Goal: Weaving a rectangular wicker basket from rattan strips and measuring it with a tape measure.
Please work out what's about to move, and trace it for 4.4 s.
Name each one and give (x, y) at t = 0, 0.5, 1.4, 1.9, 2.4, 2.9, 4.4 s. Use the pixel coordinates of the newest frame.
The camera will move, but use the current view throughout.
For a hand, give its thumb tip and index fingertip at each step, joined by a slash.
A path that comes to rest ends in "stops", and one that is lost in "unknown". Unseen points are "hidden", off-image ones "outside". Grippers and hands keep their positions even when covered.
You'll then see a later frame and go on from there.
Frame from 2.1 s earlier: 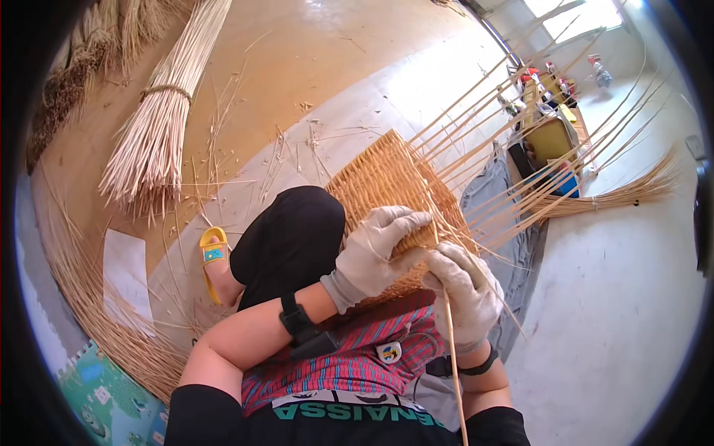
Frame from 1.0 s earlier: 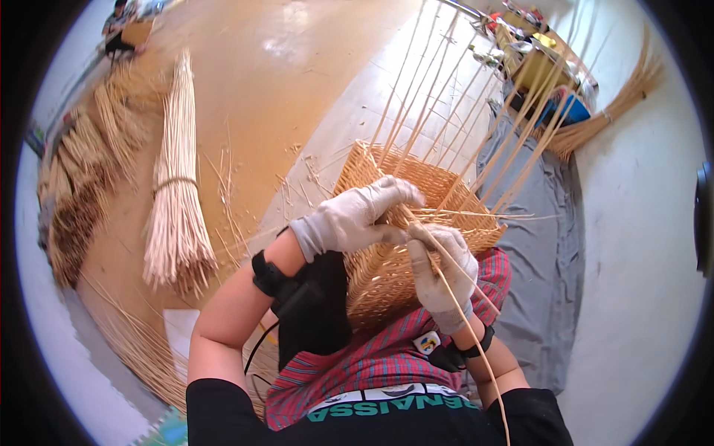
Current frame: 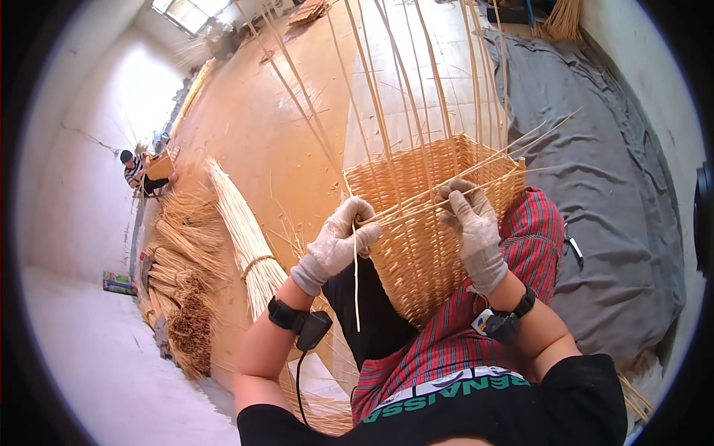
rectangular wicker basket: (426, 221) (430, 220) (431, 224) (428, 229) (426, 233) (402, 244) (385, 247)
left hand: (378, 226)/(373, 225) (378, 225)/(372, 220) (375, 227)/(369, 221) (368, 223)/(377, 202) (368, 238)/(328, 199) (338, 263)/(290, 236) (336, 252)/(315, 237)
right hand: (454, 194)/(451, 186) (450, 188)/(438, 184) (416, 172)/(403, 173) (411, 176)/(395, 137) (489, 186)/(505, 171) (464, 226)/(483, 190) (389, 202)/(392, 205)

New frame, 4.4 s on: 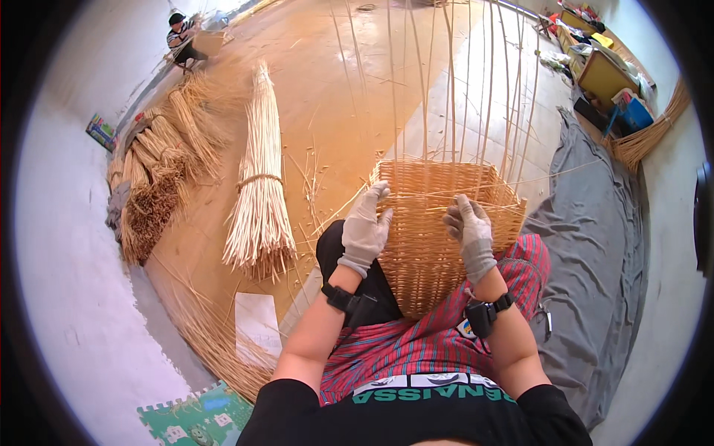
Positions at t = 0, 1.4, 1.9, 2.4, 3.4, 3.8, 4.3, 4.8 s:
left hand: (389, 210)/(382, 184) (378, 213)/(372, 202) (375, 221)/(359, 197) stops
right hand: (462, 196)/(458, 199) (460, 207)/(460, 200) (444, 219)/(448, 208) (443, 227)/(447, 211) (439, 233)/(438, 221) (436, 235)/(434, 224) (453, 208)/(455, 201) (421, 193)/(423, 186)

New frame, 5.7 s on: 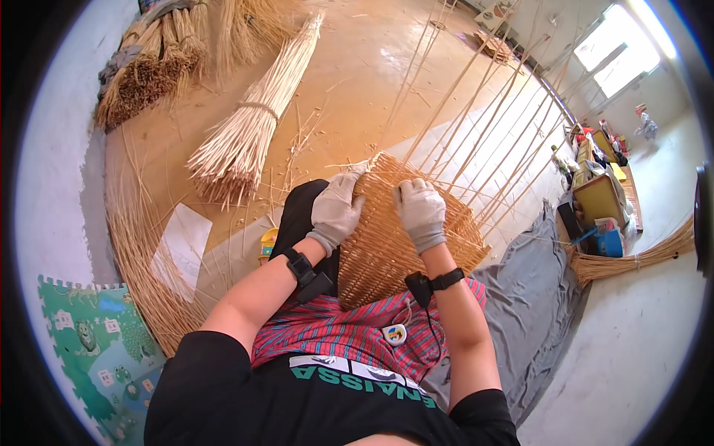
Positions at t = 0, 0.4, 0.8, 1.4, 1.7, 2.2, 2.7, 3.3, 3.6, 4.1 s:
left hand: (362, 196)/(361, 168) (363, 198)/(361, 170) (360, 199)/(361, 170) (350, 192)/(349, 169) (345, 188)/(342, 163) (368, 203)/(375, 192) (403, 200)/(410, 176) (412, 204)/(416, 180) (409, 203)/(416, 180) (367, 180)/(365, 170)
right hand: (396, 190)/(406, 193) (396, 189)/(405, 195) (394, 212)/(400, 204) (367, 257)/(368, 255) (362, 256)/(360, 253) (367, 260)/(367, 256) (447, 218)/(447, 214) (454, 213)/(453, 211) (450, 216)/(447, 213) (452, 204)/(451, 204)

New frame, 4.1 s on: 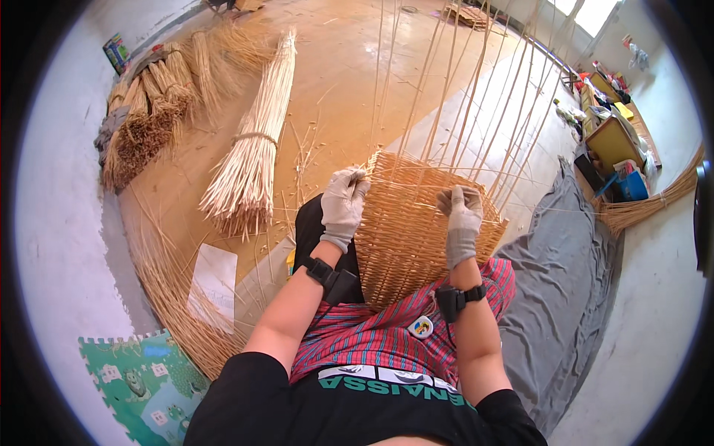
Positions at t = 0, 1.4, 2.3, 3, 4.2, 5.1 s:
left hand: (366, 183)/(361, 174) (370, 185)/(363, 173) (375, 175)/(366, 178) (373, 173)/(365, 178) (375, 177)/(371, 174) (378, 176)/(374, 172)
right hand: (457, 186)/(456, 187) (406, 188)/(405, 181) (391, 185)/(393, 171) (386, 184)/(392, 173) (425, 150)/(422, 144) (444, 180)/(460, 164)

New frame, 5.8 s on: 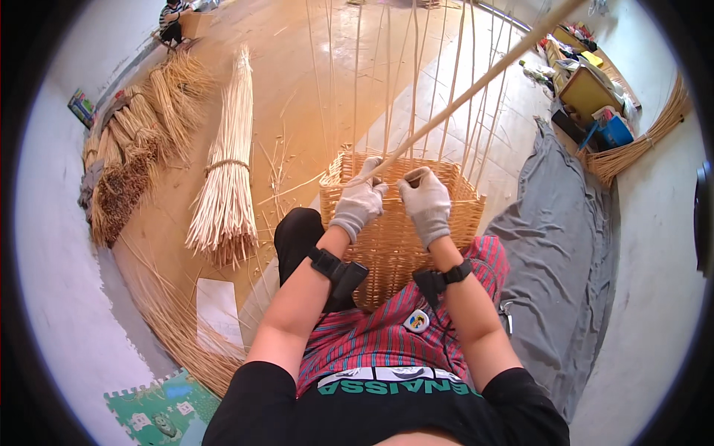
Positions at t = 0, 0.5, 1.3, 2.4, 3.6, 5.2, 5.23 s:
left hand: (383, 186)/(379, 166) (376, 183)/(382, 159) (310, 186)/(309, 185) (380, 220)/(376, 213) (351, 183)/(350, 181) (347, 180)/(347, 176) (346, 180)/(346, 177)
right hand: (402, 181)/(411, 179) (383, 177)/(389, 142) (344, 197)/(352, 183) (356, 186)/(352, 181) (379, 153)/(377, 135) (380, 175)/(367, 175) (381, 175)/(368, 176)

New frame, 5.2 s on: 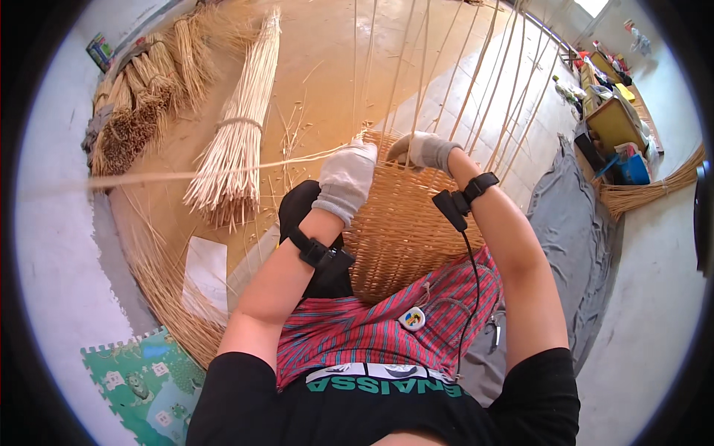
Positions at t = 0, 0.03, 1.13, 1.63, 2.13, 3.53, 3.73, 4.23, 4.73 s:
left hand: (365, 160)/(365, 155) (364, 160)/(365, 156) (364, 184)/(358, 181) (357, 178)/(351, 175) (357, 163)/(342, 155) (354, 170)/(340, 161) (353, 169)/(340, 162) (352, 170)/(341, 159) (357, 170)/(353, 156)
right hand: (399, 160)/(385, 158) (400, 160)/(386, 158) (396, 166)/(395, 155) (376, 179)/(389, 182) (380, 171)/(395, 180) (394, 176)/(412, 163) (391, 173)/(408, 159) (386, 185)/(397, 158) (379, 171)/(378, 170)

